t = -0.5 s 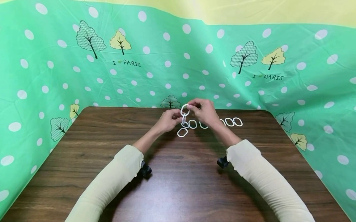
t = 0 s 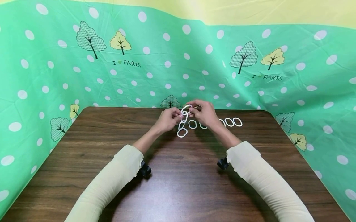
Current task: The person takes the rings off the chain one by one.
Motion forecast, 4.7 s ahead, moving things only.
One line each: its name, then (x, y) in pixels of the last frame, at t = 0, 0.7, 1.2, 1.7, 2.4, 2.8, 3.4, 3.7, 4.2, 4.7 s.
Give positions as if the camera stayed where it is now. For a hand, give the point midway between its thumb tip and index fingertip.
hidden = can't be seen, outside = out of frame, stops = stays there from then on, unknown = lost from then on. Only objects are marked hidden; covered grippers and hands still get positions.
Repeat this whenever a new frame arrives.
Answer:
white oval plastic ring: (186, 110) (185, 111) (185, 111) (185, 111) (187, 111) (187, 111) (184, 120) (182, 120) stops
white oval plastic ring: (185, 116) (183, 114) (182, 114) (182, 113) (178, 112) stops
white oval plastic ring: (181, 125) (180, 123) (179, 123) (179, 122) (175, 120) stops
left hand: (188, 117) (186, 116) (185, 116) (184, 115) (181, 113) (180, 112) stops
right hand: (194, 107) (193, 112) (193, 112) (193, 112) (195, 111) (195, 113) (191, 123) (188, 124) (186, 122) (183, 120)

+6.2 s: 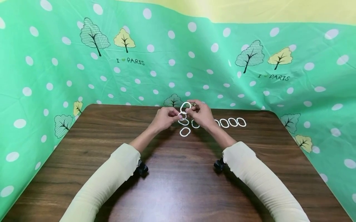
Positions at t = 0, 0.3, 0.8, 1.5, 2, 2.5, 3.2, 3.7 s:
white oval plastic ring: (186, 108) (188, 110) (188, 115) (186, 114) (190, 113) (193, 112) (203, 114) (203, 114)
white oval plastic ring: (182, 115) (182, 116) (180, 115) (181, 116) (181, 117) (176, 120) (173, 122) (173, 123)
left hand: (186, 117) (186, 117) (184, 117) (184, 117) (184, 117) (179, 119) (176, 123) (175, 125)
right hand: (192, 106) (193, 107) (197, 112) (196, 115) (199, 115) (202, 113) (211, 114) (212, 116)

